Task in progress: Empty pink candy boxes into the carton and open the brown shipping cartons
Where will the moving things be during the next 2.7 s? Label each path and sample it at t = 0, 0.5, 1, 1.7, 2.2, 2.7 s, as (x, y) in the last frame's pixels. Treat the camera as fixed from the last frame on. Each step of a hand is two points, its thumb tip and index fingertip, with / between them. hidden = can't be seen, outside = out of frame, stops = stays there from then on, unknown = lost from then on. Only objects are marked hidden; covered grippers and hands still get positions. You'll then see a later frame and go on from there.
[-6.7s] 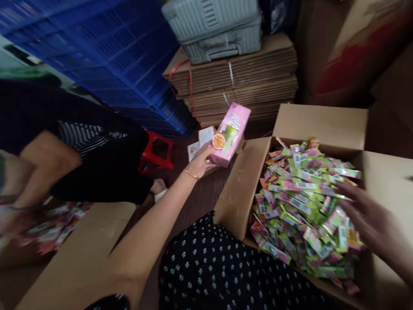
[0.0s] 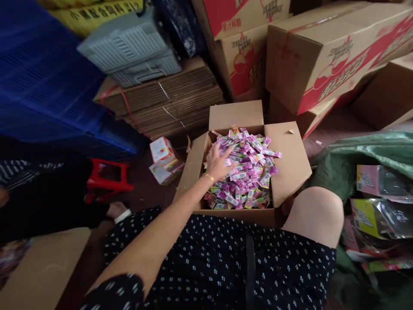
left hand: (235, 163)/(231, 148) (229, 183)/(227, 170) (231, 161)/(225, 150) (236, 145)/(231, 137) (249, 145)/(248, 139) (240, 189)/(242, 177)

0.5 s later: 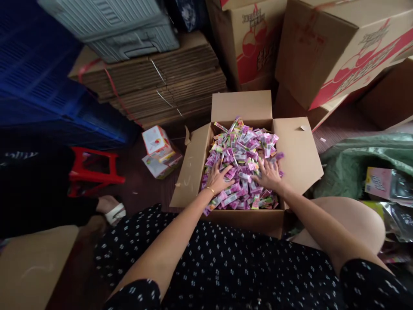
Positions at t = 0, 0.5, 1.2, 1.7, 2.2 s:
left hand: (234, 180)/(232, 165) (237, 157)/(230, 144) (243, 139)/(237, 131) (255, 139)/(253, 133) (246, 186)/(247, 174)
right hand: (252, 175)/(259, 160) (250, 163)/(258, 153) (247, 176)/(255, 161) (256, 167)/(262, 158) (265, 156)/(271, 146)

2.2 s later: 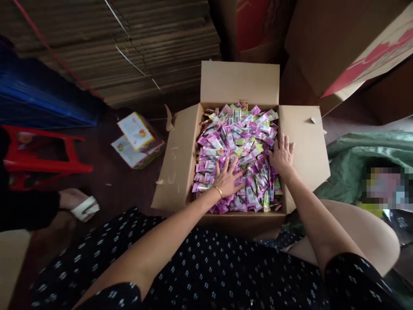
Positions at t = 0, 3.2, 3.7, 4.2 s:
brown cardboard carton: (239, 157) (243, 142) (229, 134) (245, 132)
pile of candy packets: (239, 159) (242, 134) (242, 134) hidden
left hand: (245, 185)/(246, 171) (212, 130)/(217, 125) unknown
right hand: (269, 152)/(276, 140) (301, 133)/(304, 120) (231, 156)/(241, 146) (258, 154)/(259, 144)

